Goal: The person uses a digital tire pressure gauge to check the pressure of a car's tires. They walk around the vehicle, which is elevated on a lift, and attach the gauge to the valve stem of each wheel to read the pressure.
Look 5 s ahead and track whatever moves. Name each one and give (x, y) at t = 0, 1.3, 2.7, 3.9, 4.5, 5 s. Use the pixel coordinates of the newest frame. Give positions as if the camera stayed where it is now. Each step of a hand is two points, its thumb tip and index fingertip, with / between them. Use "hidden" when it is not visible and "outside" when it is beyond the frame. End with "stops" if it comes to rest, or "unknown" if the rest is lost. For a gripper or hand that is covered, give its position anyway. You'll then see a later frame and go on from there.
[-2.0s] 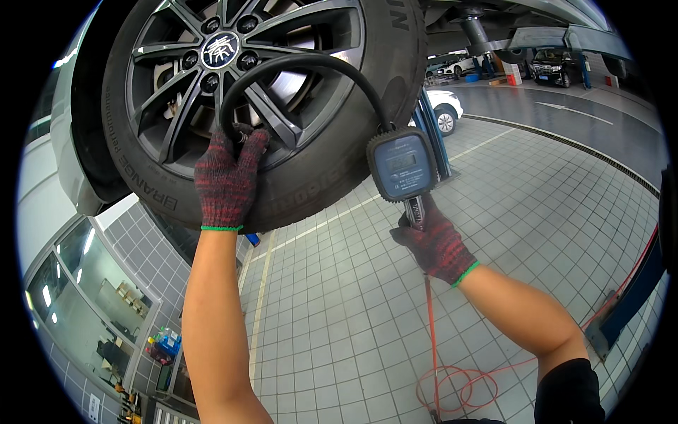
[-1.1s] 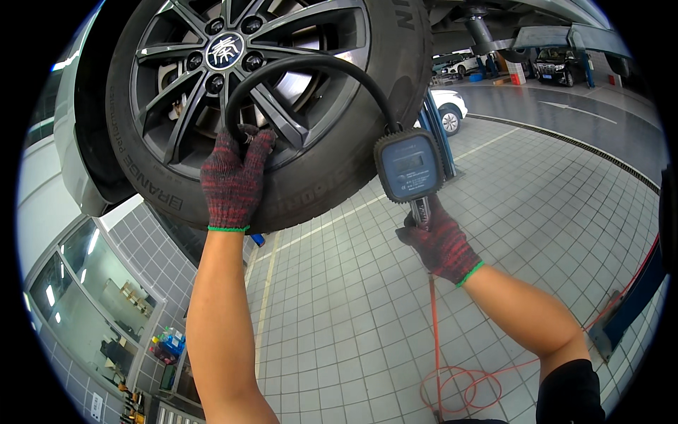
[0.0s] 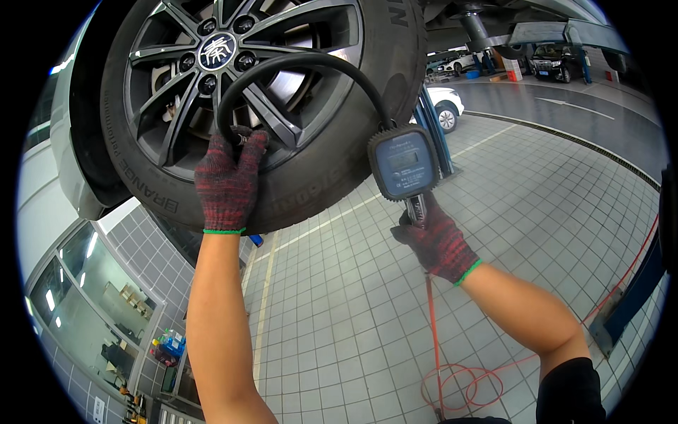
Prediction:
digital tire pressure gauge: (403, 163) (491, 314) (515, 405) hidden hidden hidden
red air hose: (461, 386) (463, 393) (470, 389) (475, 391) (476, 389) hidden
left hand: (259, 138)/(247, 136) (389, 340)/(372, 329) (303, 377)/(296, 341) (253, 140)/(249, 146) (267, 140)/(250, 145) (267, 135)/(259, 139)
right hand: (396, 233)/(409, 193) (490, 353)/(495, 327) (527, 422)/(529, 405) outside/(528, 414) outside/(529, 419) unknown

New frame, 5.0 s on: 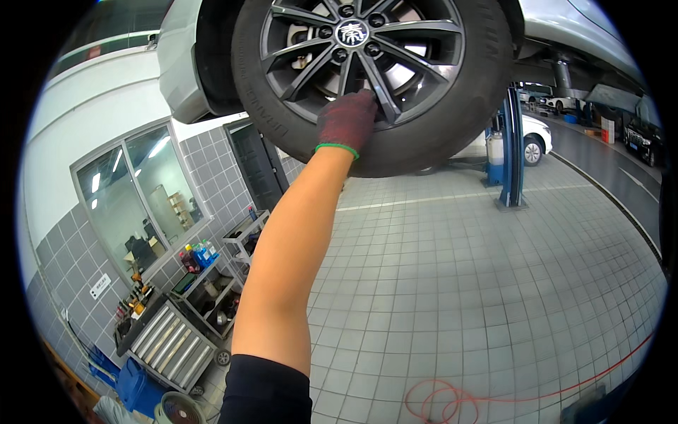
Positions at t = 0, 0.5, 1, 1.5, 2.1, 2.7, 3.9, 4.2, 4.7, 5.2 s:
digital tire pressure gauge: hidden hidden hidden hidden hidden hidden (411, 379) (388, 344) (395, 290) (385, 256)
red air hose: hidden hidden hidden hidden hidden (445, 401) (427, 380) (391, 367) (406, 314) (416, 261)
left hand: (373, 107)/(366, 107) (371, 113)/(367, 109) (367, 108)/(357, 103) (367, 111)/(354, 107) (366, 107)/(354, 105) (364, 105)/(349, 111) (286, 387)/(283, 390) (289, 341)/(289, 344) (298, 350)/(300, 355) (302, 272)/(302, 276)

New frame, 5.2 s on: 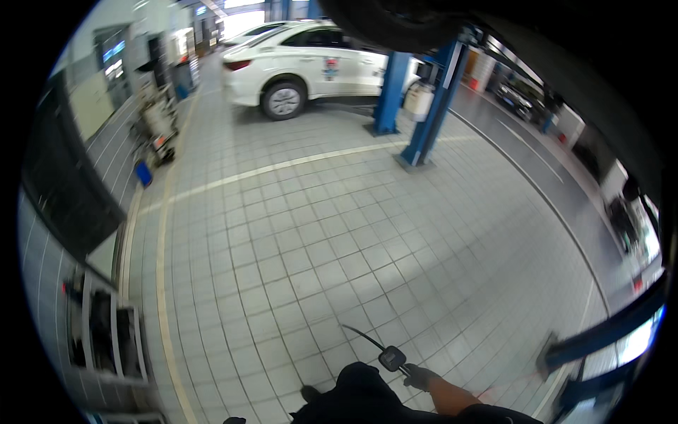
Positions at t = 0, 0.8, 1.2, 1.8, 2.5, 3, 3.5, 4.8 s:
digital tire pressure gauge: (392, 358) (351, 216) (335, 216) (356, 233) hidden hidden hidden (250, 189)
red air hose: (509, 384) (444, 300) (423, 258) (430, 264) (406, 224) (383, 236) (380, 232) (362, 222)
left hand: (244, 419)/(246, 419) (227, 270)/(228, 273) (254, 143)/(254, 144) (368, 40)/(376, 33) outside outside outside outside
right hand: (405, 383)/(406, 365) (349, 235)/(361, 231) (321, 226)/(337, 228) (336, 226)/(351, 230) (275, 191)/(277, 204) (263, 208)/(264, 221) (258, 206)/(262, 217) (250, 176)/(245, 189)

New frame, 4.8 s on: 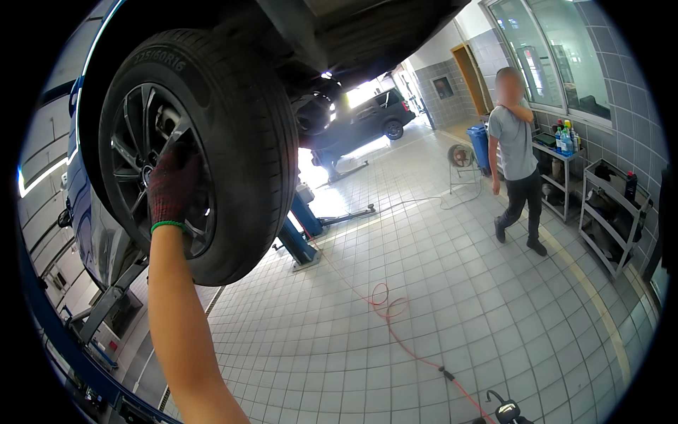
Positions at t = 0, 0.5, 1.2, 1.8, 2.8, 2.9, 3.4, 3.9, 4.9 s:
digital tire pressure gauge: (507, 412) (505, 400) (508, 387) (504, 390) (506, 390) (510, 391) (509, 390) (480, 387) (403, 419)
red air hose: (387, 304) (385, 306) (390, 303) (386, 301) (391, 299) (393, 298) (393, 300) (387, 300) (336, 326)
left hand: (192, 153)/(185, 147) (182, 141)/(165, 152) (189, 159)/(181, 153) (184, 159)/(181, 150) (179, 153)/(178, 154) (184, 160)/(181, 156) (161, 173)/(164, 171) (358, 405)/(358, 400) outside
right hand: outside/(516, 417) (508, 421)/(512, 410) (512, 414)/(516, 401) (512, 414)/(515, 401) (516, 408)/(517, 395) (519, 409)/(520, 396) (516, 408)/(519, 395) (503, 405)/(496, 392) outside

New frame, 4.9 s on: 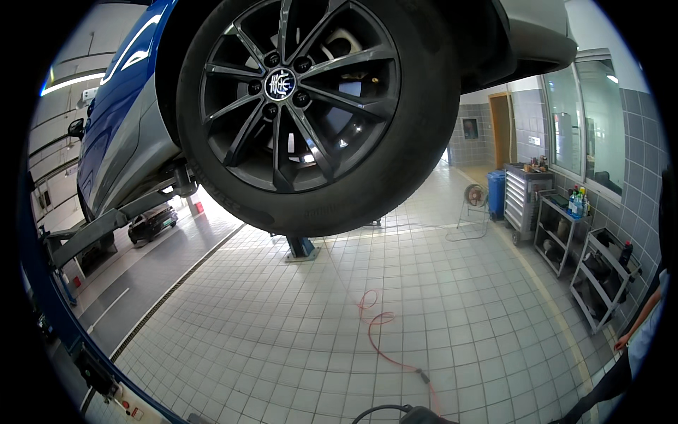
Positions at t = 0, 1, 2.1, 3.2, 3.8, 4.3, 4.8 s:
digital tire pressure gauge: (421, 418) (471, 183) (458, 130) (454, 129) (451, 129) (456, 221) (474, 352)
red air hose: (376, 315) (387, 319) (399, 286) (407, 291) (410, 290) (428, 289) (407, 294)
left hand: outside (346, 158)/(339, 148) (373, 82)/(355, 76) (368, 80)/(350, 73) (365, 79)/(345, 72) (347, 98)/(344, 99) (366, 410)/(367, 409)
right hand: outside/(426, 423) (444, 268)/(444, 256) (429, 180)/(446, 161) (424, 176)/(445, 154) (424, 178)/(445, 155) (443, 254)/(448, 236) (473, 373)/(476, 361)

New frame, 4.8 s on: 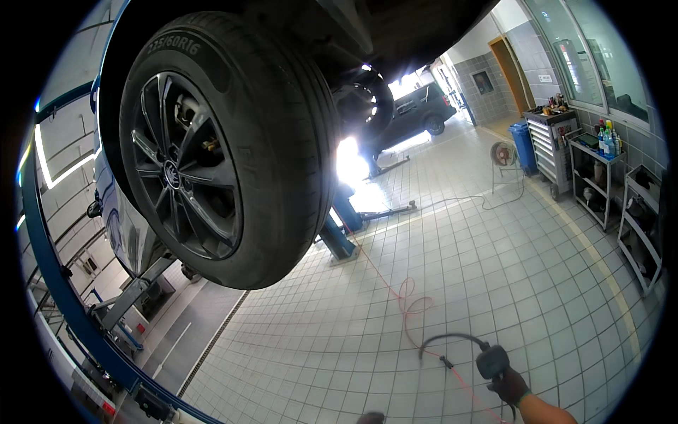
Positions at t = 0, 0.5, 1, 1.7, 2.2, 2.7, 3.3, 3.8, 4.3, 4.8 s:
digital tire pressure gauge: (493, 363) (535, 394) hidden hidden hidden (513, 407) (518, 407) (519, 410) stops
red air hose: (413, 302) (418, 297) (418, 298) (420, 298) (421, 297) (422, 295) (426, 294) (421, 296) (415, 299) (411, 301)
left hand: (383, 419)/(385, 417) (362, 405)/(363, 406) (182, 188)/(189, 188) (215, 132)/(215, 137) (206, 143)/(201, 137) (196, 133)/(192, 133) (210, 133)/(209, 135) (213, 133)/(206, 134) (221, 123)/(213, 139) (208, 173)/(202, 167)
right hand: (488, 389)/(495, 372) (523, 419)/(532, 405) (524, 417)/(528, 407) outside/(530, 412) (519, 423)/(520, 416) outside/(521, 413) outside/(526, 413) outside/(529, 414) stops

